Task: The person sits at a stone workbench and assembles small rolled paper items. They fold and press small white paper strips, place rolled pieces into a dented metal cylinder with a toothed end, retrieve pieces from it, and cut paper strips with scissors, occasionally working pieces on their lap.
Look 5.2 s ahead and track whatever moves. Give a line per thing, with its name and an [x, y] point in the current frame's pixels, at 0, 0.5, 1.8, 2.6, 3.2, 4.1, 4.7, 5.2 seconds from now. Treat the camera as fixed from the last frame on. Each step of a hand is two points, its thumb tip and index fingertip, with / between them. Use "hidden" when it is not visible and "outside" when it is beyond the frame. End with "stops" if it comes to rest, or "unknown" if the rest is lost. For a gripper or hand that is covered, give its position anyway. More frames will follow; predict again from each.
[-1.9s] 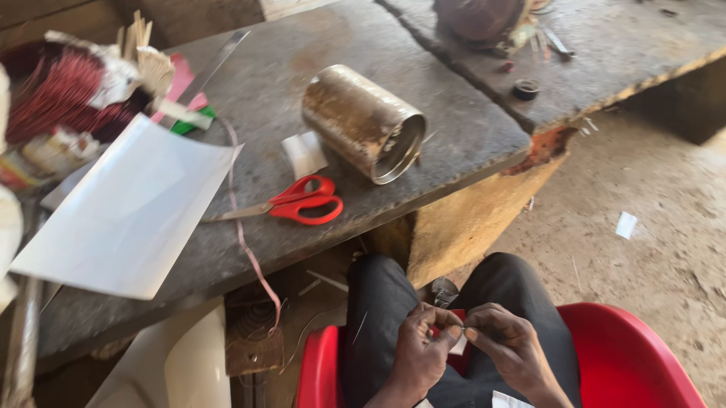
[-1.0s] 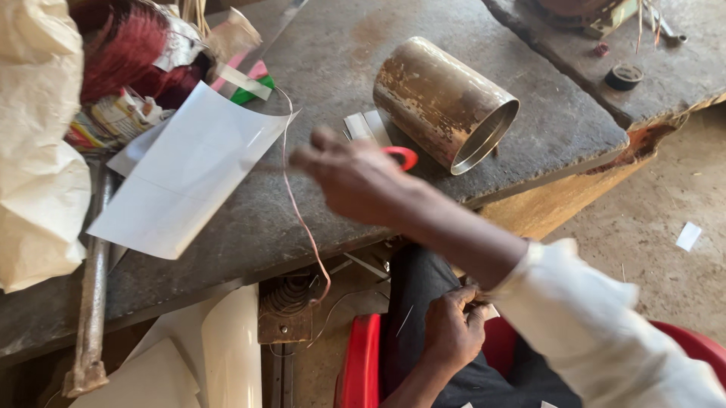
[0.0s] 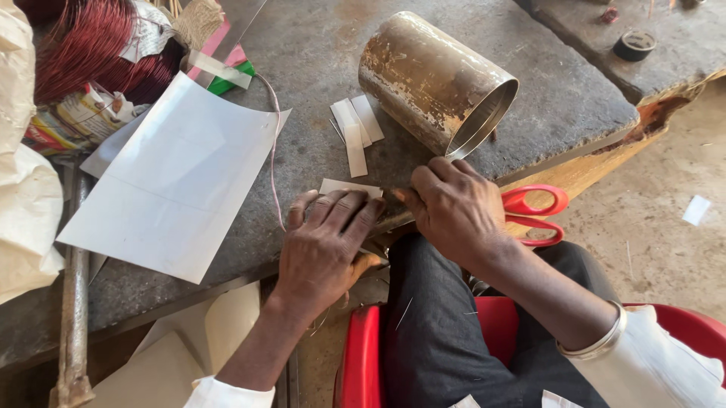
red-handled scissors: [499, 212] [505, 214] [504, 202] [497, 196] [500, 192] [486, 204] [489, 202] [481, 199]
small white paper strip: [351, 189] [354, 188] [352, 187] [350, 188] [351, 187] [334, 202] stops
left hand: [376, 259]/[374, 200] [370, 223]/[377, 198] [359, 223]/[370, 193] [358, 225]/[369, 194] [359, 226]/[370, 193] [338, 216]/[340, 209] [347, 200]/[331, 189] [359, 237]/[362, 209]
right hand: [401, 192]/[421, 189] [396, 195]/[413, 190] [397, 191]/[417, 187] [394, 200]/[416, 193] [395, 199]/[415, 190] [392, 178]/[419, 180] [391, 188]/[416, 183] [376, 207]/[403, 198]

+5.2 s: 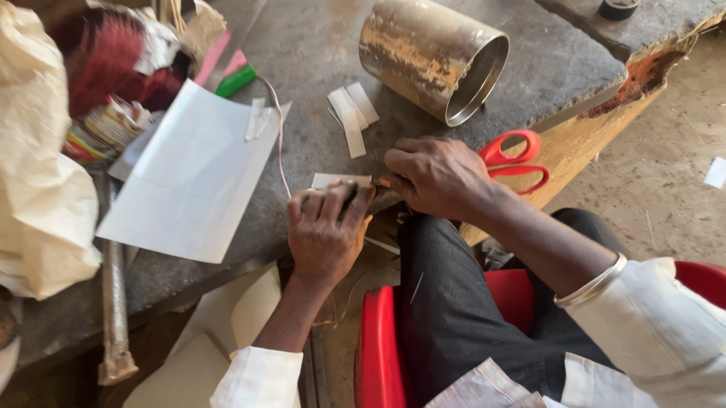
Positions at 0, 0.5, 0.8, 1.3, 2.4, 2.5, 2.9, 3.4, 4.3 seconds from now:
red-handled scissors: [483, 168] [479, 172] [471, 176] [473, 174] [469, 173] [470, 171] [479, 164] [474, 173] [410, 133]
small white paper strip: [341, 180] [341, 179] [338, 181] [337, 178] [338, 178] [338, 177] [338, 177] [338, 179] [415, 251]
left hand: [368, 214]/[369, 185] [372, 214]/[369, 183] [368, 213]/[364, 183] [368, 215]/[355, 180] [369, 212]/[358, 178] [368, 213]/[357, 177] [369, 213]/[358, 177] [368, 213]/[358, 179] [398, 263]/[391, 255]
right hand: [382, 182]/[406, 171] [379, 176]/[399, 166] [374, 172]/[390, 165] [373, 175]/[390, 166] [371, 169]/[389, 162] [372, 168]/[388, 162] [377, 181]/[397, 172] [374, 172]/[390, 165] [433, 270]/[421, 242]

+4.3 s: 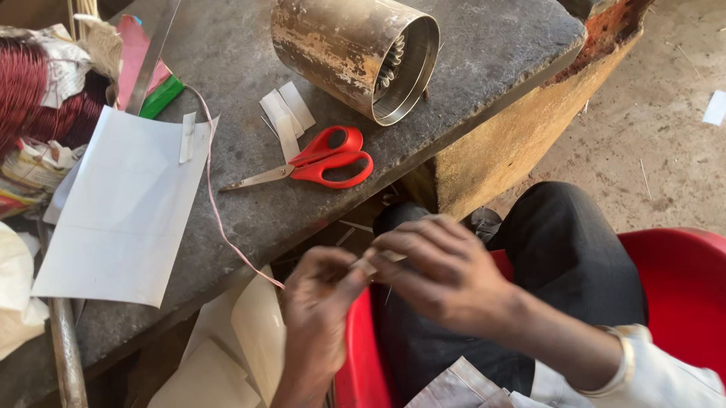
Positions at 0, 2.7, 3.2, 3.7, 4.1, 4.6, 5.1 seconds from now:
small white paper strip: [369, 263] [404, 72] hidden hidden hidden hidden hidden
right hand: [386, 284]/[366, 260] [405, 76]/[410, 74] [402, 73]/[399, 66] [415, 68]/outside [407, 78]/[435, 17] [402, 78]/[441, 25] [402, 79]/[435, 25]

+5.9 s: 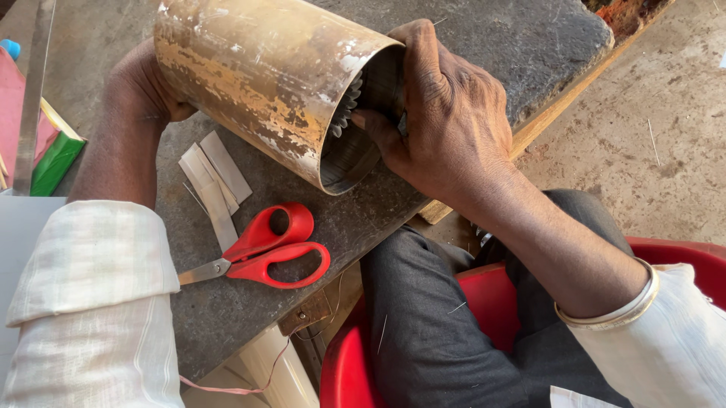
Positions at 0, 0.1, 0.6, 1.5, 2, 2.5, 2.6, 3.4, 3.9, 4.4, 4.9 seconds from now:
red-handled scissors: [250, 258] [250, 258] [250, 258] [250, 258] [278, 316] [238, 251] stops
worn metal cylinder with inner teeth: [279, 87] [280, 88] [281, 88] [301, 92] stops
small white paper strip: [216, 209] [216, 209] [216, 209] [216, 209] [239, 294] [243, 406] outside [483, 407] outside [481, 402] [483, 389]
left hand: [247, 19]/[262, 32] [246, 17]/[261, 31] [262, 25]/[276, 35] [208, 196]/[191, 185] [277, 318]/[241, 281] [245, 388]/[228, 394] [326, 393]/[313, 391] [464, 358]/[466, 350] [469, 363]/[468, 354] [464, 351]/[463, 345] [468, 352]/[468, 345]
right hand: [361, 115]/[397, 46] [362, 115]/[398, 47] [363, 114]/[399, 43] [393, 86]/[438, 55] [325, 335]/[287, 297] [279, 290]/[266, 258] [333, 331]/[318, 305] [478, 357]/[473, 351] [475, 360]/[472, 348] [477, 358]/[473, 338] [478, 345]/[475, 336]

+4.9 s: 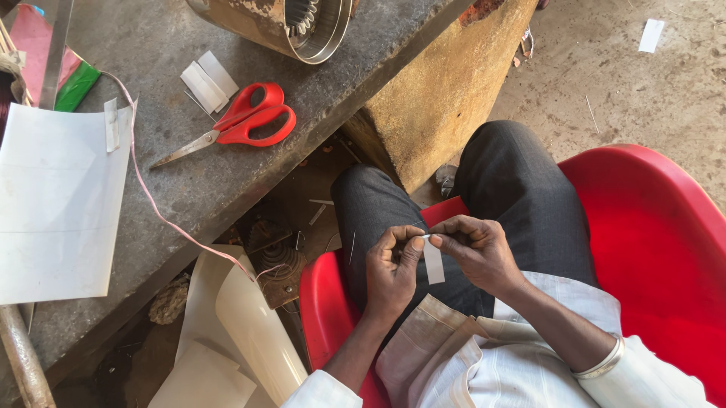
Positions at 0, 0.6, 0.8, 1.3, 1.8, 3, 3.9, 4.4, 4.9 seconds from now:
small white paper strip: [433, 260] [435, 264] [437, 258] [423, 228] [433, 262] [432, 266] [438, 261] [434, 264] [234, 220]
left hand: [422, 239]/[423, 237] [428, 244]/[432, 247] [432, 244]/[431, 239] [413, 237]/[397, 217] [424, 237]/[425, 238] [423, 239]/[425, 233] [427, 238]/[430, 234] [427, 242]/[431, 246] [219, 218]/[220, 211]
right hand: [433, 241]/[431, 238] [437, 252]/[435, 248] [436, 242]/[435, 241] [434, 237]/[434, 234] [433, 244]/[427, 233] [431, 243]/[425, 232] [437, 236]/[434, 234] [438, 250]/[440, 248] [234, 151]/[217, 135]

